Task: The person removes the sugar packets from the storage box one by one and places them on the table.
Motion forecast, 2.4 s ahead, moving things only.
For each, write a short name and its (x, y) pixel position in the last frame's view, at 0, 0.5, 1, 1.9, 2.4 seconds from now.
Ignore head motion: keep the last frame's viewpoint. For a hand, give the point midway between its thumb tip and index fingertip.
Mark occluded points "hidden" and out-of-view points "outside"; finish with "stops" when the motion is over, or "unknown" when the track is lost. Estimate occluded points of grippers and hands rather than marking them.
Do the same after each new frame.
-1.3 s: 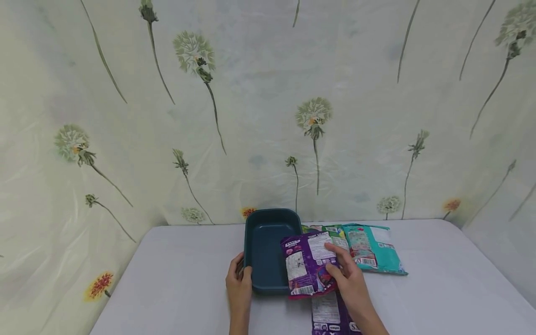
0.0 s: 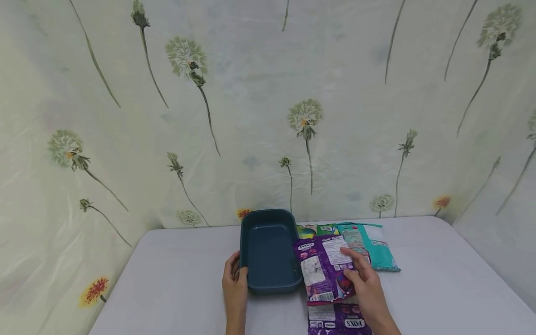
purple candy packet: (326, 270) (333, 271) (344, 278) (372, 292) (371, 295)
right hand: (350, 252) (357, 254) (369, 260) (397, 277) (398, 283)

